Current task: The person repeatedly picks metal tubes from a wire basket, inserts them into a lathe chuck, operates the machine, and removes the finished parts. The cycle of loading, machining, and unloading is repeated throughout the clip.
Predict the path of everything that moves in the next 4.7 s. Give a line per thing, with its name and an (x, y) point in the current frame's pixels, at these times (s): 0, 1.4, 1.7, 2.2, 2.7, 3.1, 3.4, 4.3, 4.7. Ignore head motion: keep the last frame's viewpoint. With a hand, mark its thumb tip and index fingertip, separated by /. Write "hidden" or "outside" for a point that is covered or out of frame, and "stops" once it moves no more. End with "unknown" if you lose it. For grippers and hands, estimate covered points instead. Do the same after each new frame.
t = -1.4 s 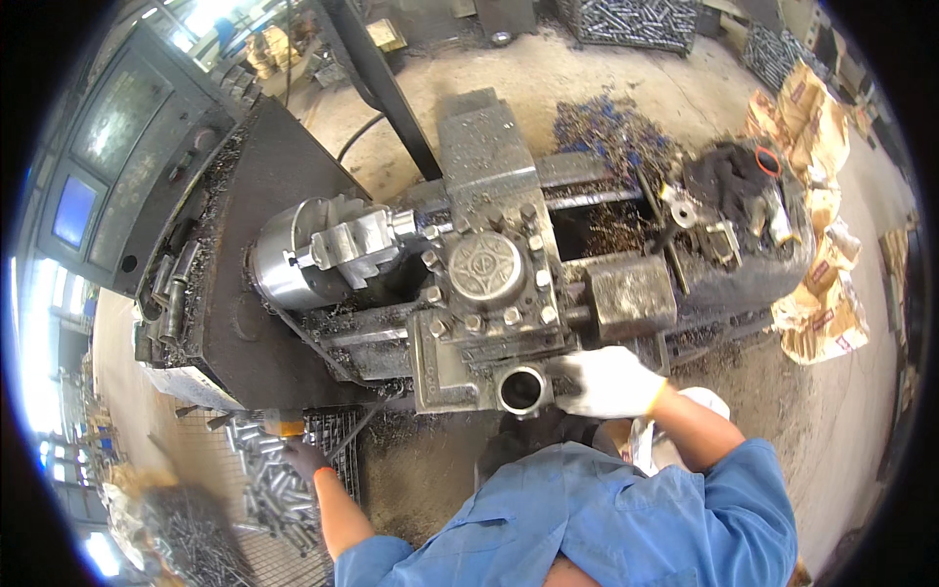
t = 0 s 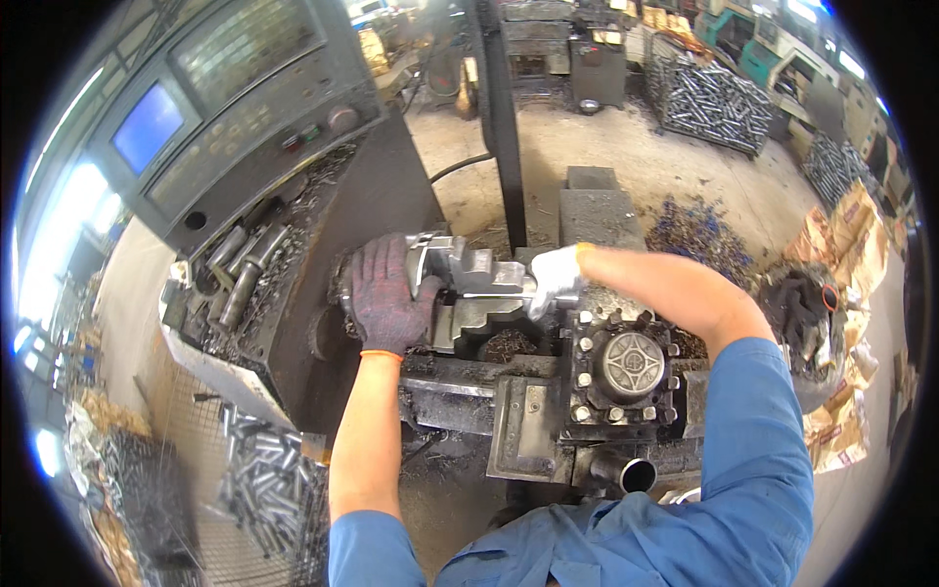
steel tube: (528, 289) (517, 433) (524, 441) (561, 514) hidden hidden hidden hidden hidden
steel tube: (625, 473) (625, 473) (625, 473) (625, 473) (625, 469) (481, 484) (455, 455) (539, 287) (517, 283)
split steel sleeve half: hidden (507, 427) (505, 436) (479, 428) (489, 461) (476, 471) (448, 450) hidden hidden
split steel sleeve half: hidden (523, 429) (530, 440) (540, 442) (540, 442) (531, 437) (508, 431) hidden hidden
left hand: (431, 288)/(396, 243) (505, 420)/(512, 411) (497, 421)/(496, 400) (482, 439)/(491, 415) (458, 419)/(516, 425) (474, 437)/(506, 444) (424, 409)/(471, 411) (363, 469)/(378, 461) (314, 460)/(331, 467)
right hand: (538, 318)/(544, 308) (511, 460)/(511, 456) (533, 470)/(507, 471) (587, 550)/(604, 518) (620, 482)/(656, 444) (540, 462)/(545, 435) (506, 445)/(523, 418) (559, 319)/(553, 278) (537, 307)/(533, 276)

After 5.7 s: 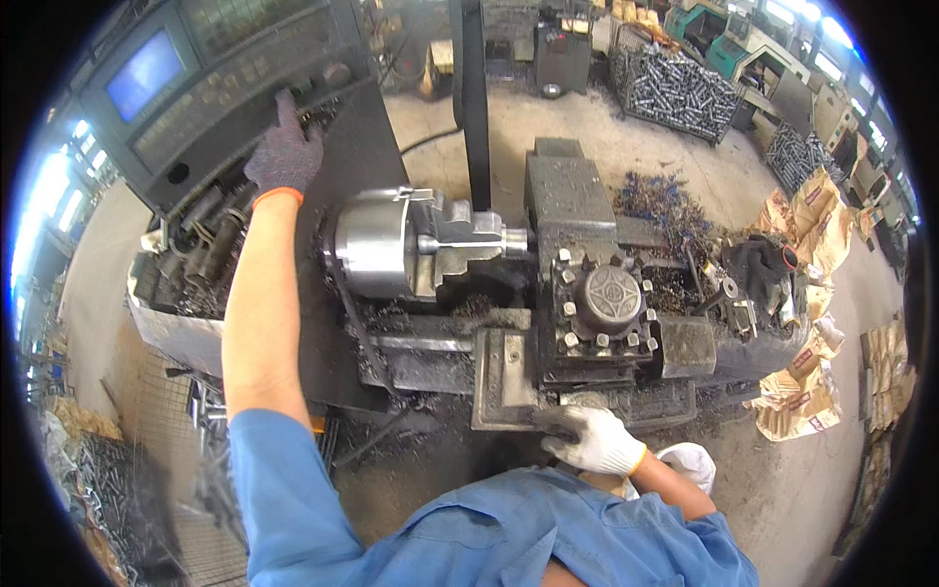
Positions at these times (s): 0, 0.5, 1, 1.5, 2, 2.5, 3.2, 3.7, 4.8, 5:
left hand: (318, 127)/(285, 93) (426, 467)/(400, 454) outside outside outside outside outside unknown
right hand: (549, 446)/(540, 418) (498, 470)/(479, 456) outside/(409, 585) outside unknown

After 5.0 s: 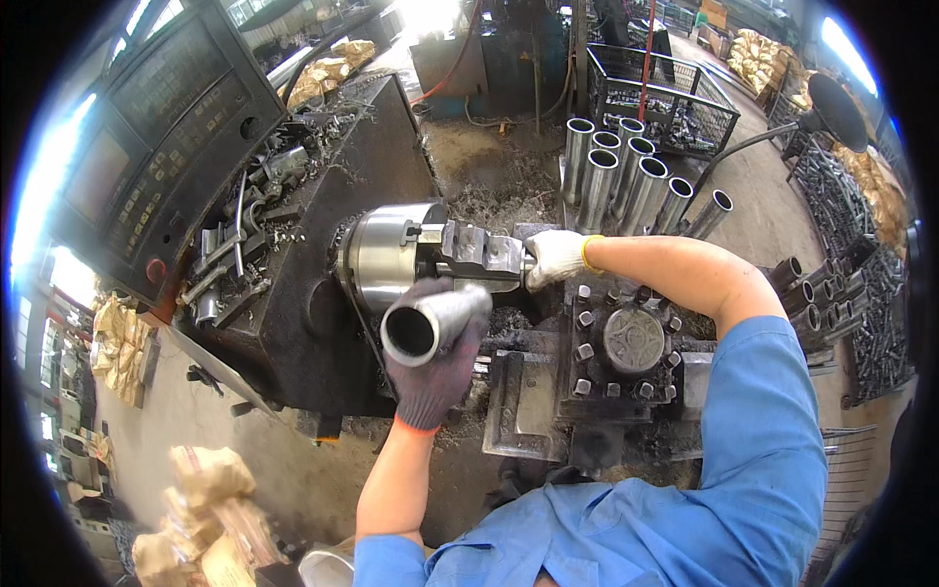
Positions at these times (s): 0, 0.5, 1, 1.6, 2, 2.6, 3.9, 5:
steel tube: (433, 323) (452, 295) (461, 295) (530, 384) (531, 383) (531, 383) (439, 412) (540, 266)
steel tube: (528, 260) (535, 263) (529, 260) (576, 253) (649, 203) (502, 449) (621, 448) (621, 448)
split steel sleeve half: hidden hidden hidden (570, 264) (638, 215) (499, 449) (425, 411) hidden
split steel sleeve half: hidden hidden hidden (573, 245) (663, 190) (514, 442) (514, 416) hidden
left hand: (480, 319)/(443, 290) (492, 312)/(467, 287) (498, 305)/(476, 285) (548, 409)/(531, 369) (448, 391)/(438, 365) (501, 419)/(503, 406) (399, 363)/(455, 362) (359, 446)/(367, 443)
right hand: (531, 289)/(537, 267) (548, 289)/(541, 266) (537, 286)/(536, 265) (599, 276)/(601, 249) (651, 266)/(678, 191) (515, 492)/(544, 489) (511, 445)/(527, 422) (565, 296)/(570, 267)

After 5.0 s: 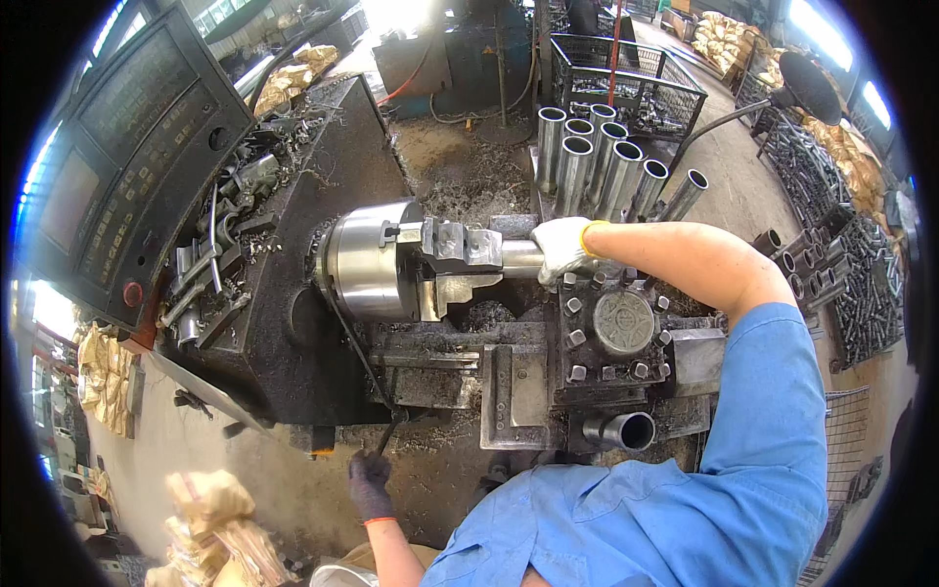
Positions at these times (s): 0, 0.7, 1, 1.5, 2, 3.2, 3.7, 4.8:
steel tube: (519, 257) (505, 243) (518, 255) (518, 255) (518, 255) hidden hidden hidden
steel tube: (621, 431) (621, 431) (621, 431) (621, 431) (620, 431) outside hidden hidden
left hand: (355, 455)/(362, 451) (301, 450)/(317, 459) (269, 440)/(246, 435) (179, 241)/(149, 222) (500, 527)/(493, 518) outside outside unknown
right hand: (547, 285)/(550, 256) (511, 267)/(498, 218) (669, 296)/(670, 264) (704, 435)/(712, 412) (607, 434)/(617, 384) outside unknown

